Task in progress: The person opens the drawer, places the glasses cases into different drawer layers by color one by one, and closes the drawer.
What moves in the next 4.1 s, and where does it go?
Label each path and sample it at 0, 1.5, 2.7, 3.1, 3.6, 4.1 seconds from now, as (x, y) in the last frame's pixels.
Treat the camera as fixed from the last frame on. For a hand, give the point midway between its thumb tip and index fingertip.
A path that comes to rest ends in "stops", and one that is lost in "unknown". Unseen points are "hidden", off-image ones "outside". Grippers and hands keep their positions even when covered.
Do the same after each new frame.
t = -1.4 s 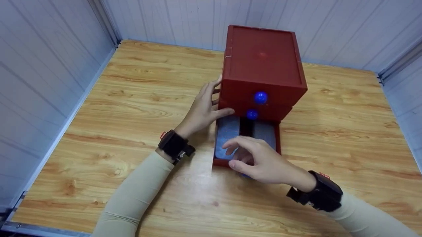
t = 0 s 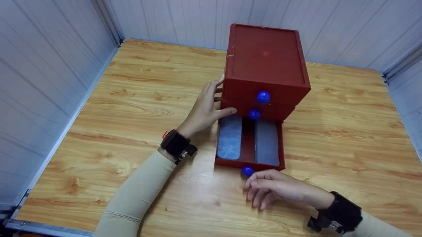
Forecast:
red drawer with blue knob: (249, 147) (249, 137) (250, 129) (250, 126) (251, 124) (251, 122)
right hand: (245, 186) (240, 158) (241, 139) (242, 135) (243, 131) (243, 128)

